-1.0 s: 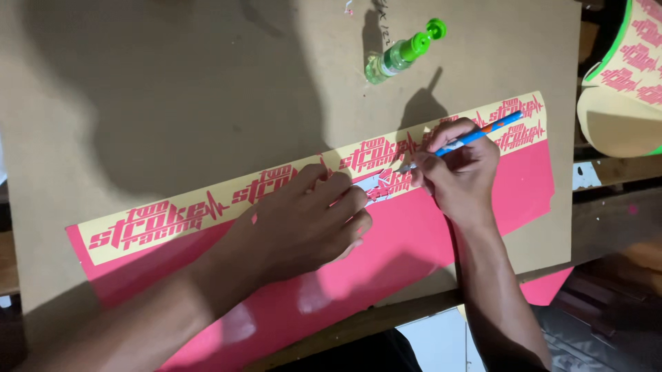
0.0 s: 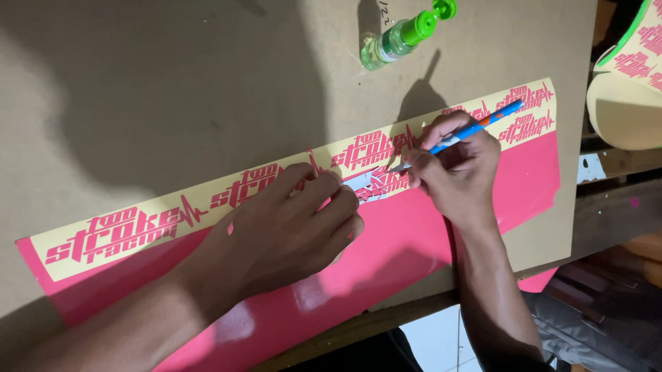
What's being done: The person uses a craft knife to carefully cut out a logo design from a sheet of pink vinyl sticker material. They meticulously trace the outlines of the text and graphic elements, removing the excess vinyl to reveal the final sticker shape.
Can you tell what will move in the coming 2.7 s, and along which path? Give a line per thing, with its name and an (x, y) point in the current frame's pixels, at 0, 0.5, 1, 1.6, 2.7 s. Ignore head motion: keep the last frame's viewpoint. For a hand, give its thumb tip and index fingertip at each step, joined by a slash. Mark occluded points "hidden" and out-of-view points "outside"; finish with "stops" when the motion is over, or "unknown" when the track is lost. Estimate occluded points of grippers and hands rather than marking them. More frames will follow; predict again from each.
blue craft knife: (459, 135) (442, 153) (475, 145) (465, 152) (462, 147)
left hand: (333, 207)/(336, 215) (335, 207)/(335, 216) (329, 201)/(329, 217) (331, 200)/(318, 223) (329, 196)/(313, 222)
right hand: (409, 148)/(430, 149) (388, 162)/(409, 164) (426, 153)/(441, 152) (412, 161)/(432, 165) (414, 155)/(430, 160)

